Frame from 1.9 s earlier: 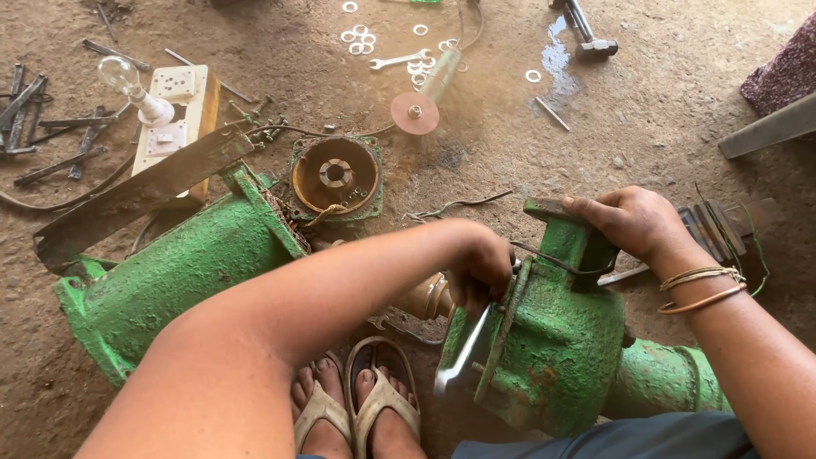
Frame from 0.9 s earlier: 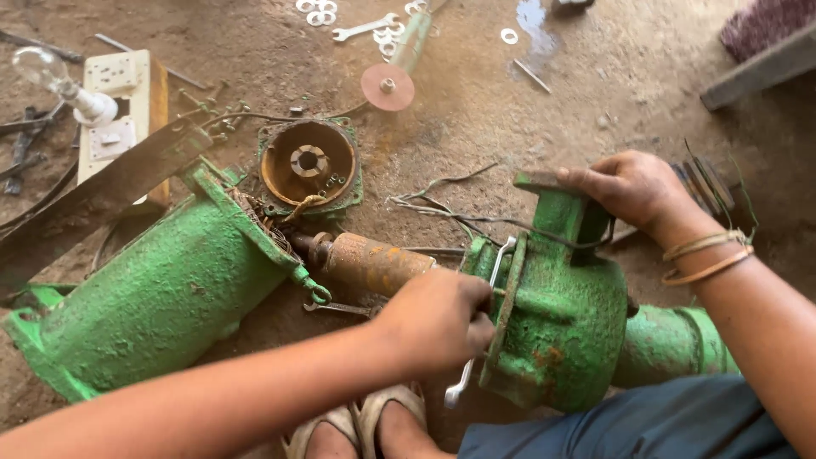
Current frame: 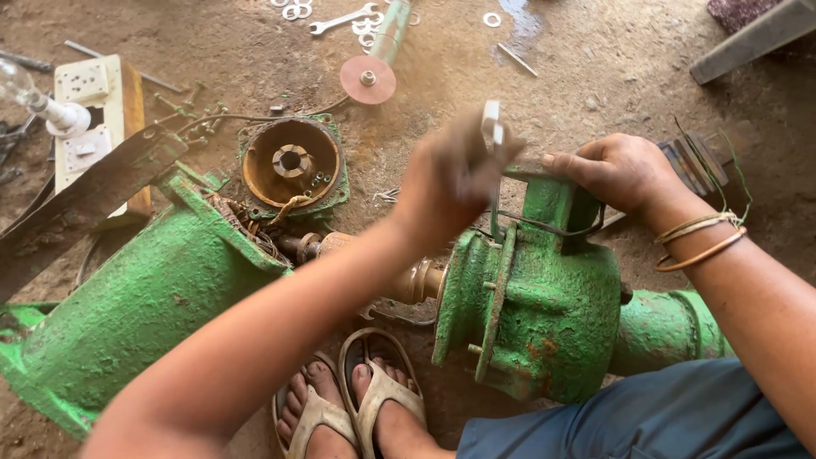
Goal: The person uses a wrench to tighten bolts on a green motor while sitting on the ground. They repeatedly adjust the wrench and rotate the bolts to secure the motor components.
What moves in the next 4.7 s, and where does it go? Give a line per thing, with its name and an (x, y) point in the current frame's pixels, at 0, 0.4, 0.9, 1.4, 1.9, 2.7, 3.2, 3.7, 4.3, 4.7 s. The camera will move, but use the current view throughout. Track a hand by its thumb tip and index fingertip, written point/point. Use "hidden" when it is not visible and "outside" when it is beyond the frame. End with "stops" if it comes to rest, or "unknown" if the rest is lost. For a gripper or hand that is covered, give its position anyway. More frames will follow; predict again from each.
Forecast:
silver double-ended ring wrench: (493, 176) (497, 156) (498, 155) (517, 161) (501, 154) (527, 170) (509, 171) (500, 315) (494, 301) (486, 301)
left hand: (519, 146)/(502, 149) (514, 91)/(508, 104) (515, 83)/(524, 110) (531, 117)/(525, 134) (534, 106)/(531, 114) (522, 203)/(511, 204) (505, 200)/(494, 209) (511, 292)/(503, 278) (504, 280)/(492, 268) (503, 278)/(498, 261)
right hand: (551, 161)/(575, 173) (553, 165)/(575, 175) (552, 164)/(573, 171) (555, 163)/(576, 174) (567, 160)/(579, 175) (577, 155)/(587, 168) (580, 150)/(582, 170) (572, 155)/(585, 178) (567, 160)/(580, 178) (567, 161)/(592, 174)

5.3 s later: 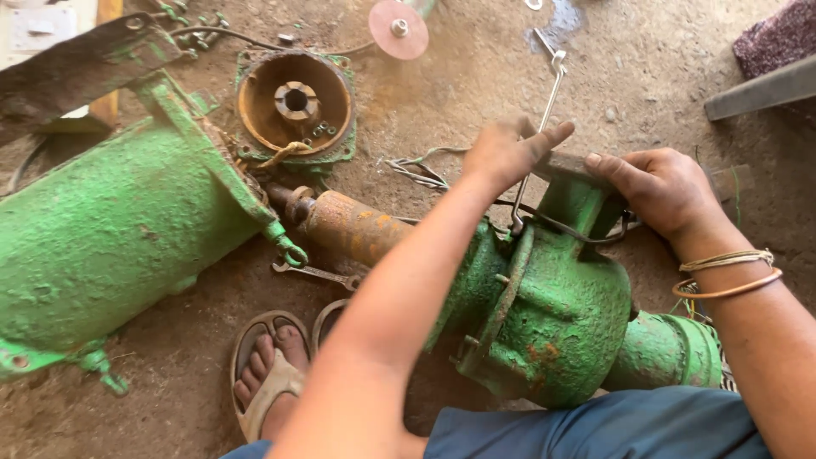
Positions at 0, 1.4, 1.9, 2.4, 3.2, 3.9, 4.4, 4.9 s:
silver double-ended ring wrench: (538, 140) (482, 258) (485, 299) (477, 288) (526, 146) (553, 141) (510, 153) (514, 151)
left hand: (573, 131)/(539, 149) (503, 252)/(489, 245) (501, 279)/(508, 257) (501, 273)/(513, 247) (552, 105)/(530, 125) (592, 92)/(583, 93) (540, 115)/(513, 113) (516, 179)/(515, 167)
right hand: (597, 163)/(609, 181) (599, 162)/(609, 180) (596, 162)/(608, 182) (593, 161)/(611, 181) (591, 163)/(609, 185) (593, 164)/(603, 177) (575, 167)/(597, 176) (578, 160)/(591, 179)

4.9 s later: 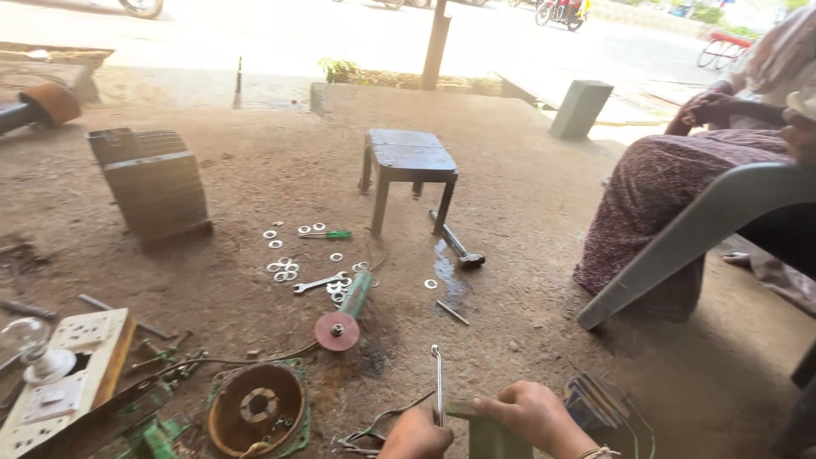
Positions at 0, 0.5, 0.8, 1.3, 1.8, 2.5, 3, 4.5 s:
silver double-ended ring wrench: (439, 405) (385, 366) (363, 437) outside outside outside outside (454, 407)
left hand: (446, 429)/(444, 418) (398, 384)/(392, 383) (403, 416)/(402, 403) outside outside outside outside (470, 376)/(464, 373)
right hand: (478, 404)/(500, 415) (476, 407)/(501, 405) (480, 408)/(503, 415) (483, 409)/(505, 421) (481, 410)/(502, 420) (483, 409)/(504, 418) (483, 406)/(506, 416) (497, 401)/(509, 408)

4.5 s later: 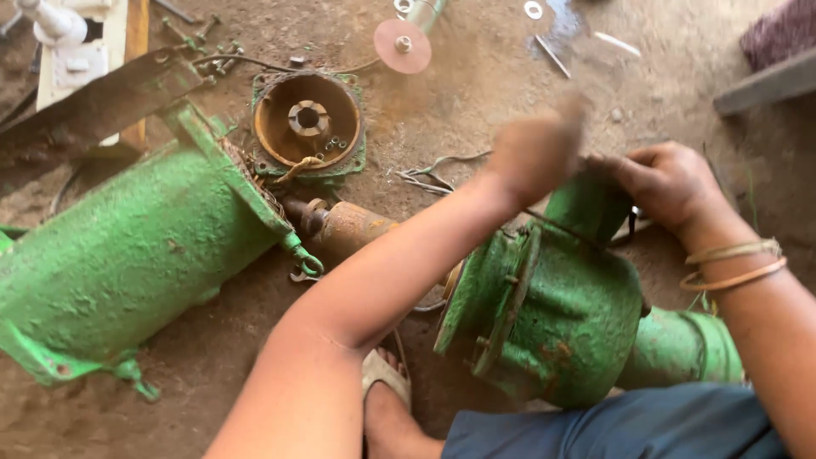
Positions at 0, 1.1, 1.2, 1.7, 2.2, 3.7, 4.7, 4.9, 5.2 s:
silver double-ended ring wrench: (546, 159) (482, 292) (486, 295) (479, 298) (485, 295) (581, 102) (517, 273) (511, 256) (499, 244)
left hand: (582, 126)/(575, 121) (493, 311)/(489, 288) (492, 313)/(493, 289) (480, 320)/(499, 294) (492, 315)/(509, 293) (599, 65)/(591, 61) (530, 286)/(521, 272) (529, 262)/(510, 248) (515, 236)/(496, 229)
right hand: (604, 163)/(608, 175) (607, 163)/(608, 182) (605, 163)/(608, 182) (603, 165)/(617, 182) (604, 166)/(615, 182) (603, 161)/(615, 176) (600, 167)/(619, 191) stops

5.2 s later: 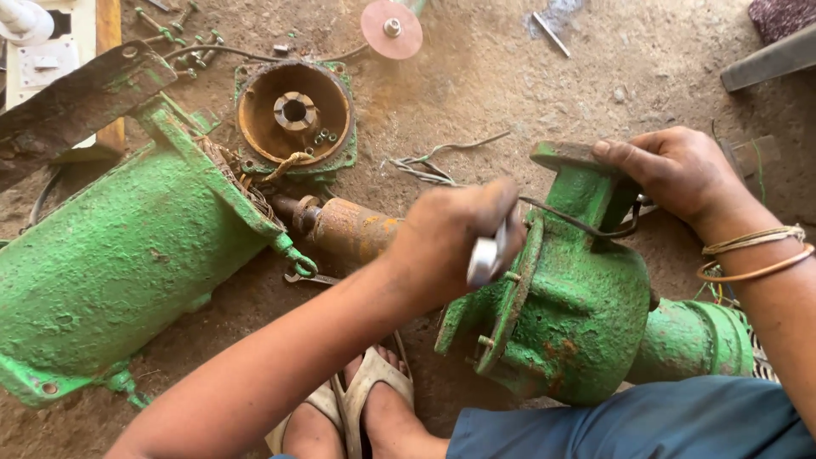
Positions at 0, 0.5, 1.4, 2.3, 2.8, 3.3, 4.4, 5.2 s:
silver double-ended ring wrench: (498, 237) (487, 291) (450, 155) (506, 209) (497, 285) (496, 296) (546, 125) (550, 118)
left hand: (515, 228)/(495, 222) (503, 282)/(497, 274) (455, 122)/(445, 119) (525, 227)/(505, 224) (515, 287)/(512, 263) (513, 302)/(521, 267) (582, 73)/(572, 69) (574, 78)/(577, 61)

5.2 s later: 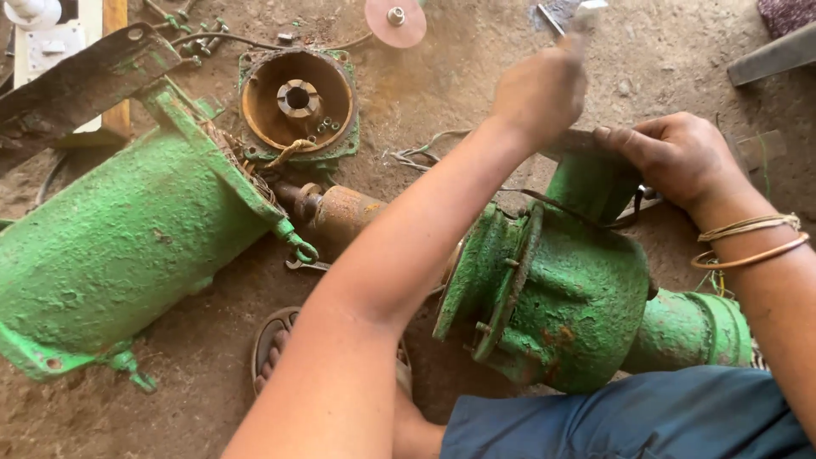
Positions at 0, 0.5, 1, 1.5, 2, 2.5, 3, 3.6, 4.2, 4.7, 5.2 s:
silver double-ended ring wrench: (552, 108) (543, 185) (472, 240) (485, 283) (478, 279) (481, 288) (501, 292) (492, 273) (508, 201) (521, 144) (549, 119)
left hand: (577, 68)/(580, 51) (572, 180)/(560, 160) (501, 245)/(490, 236) (502, 284)/(498, 266) (493, 287)/(499, 264) (494, 292)/(508, 267) (519, 284)/(522, 262) (509, 249)/(518, 239) (532, 174)/(532, 162) (557, 93)/(540, 107) (582, 89)/(573, 73)
right hand: (612, 136)/(622, 147) (605, 138)/(621, 160) (603, 139)/(623, 164) (602, 142)/(624, 166) (602, 141)/(624, 163) (603, 142)/(622, 163) (599, 142)/(620, 163) (598, 143)/(619, 163) (595, 141)/(614, 167) (612, 128)/(624, 161) (612, 131)/(624, 158)

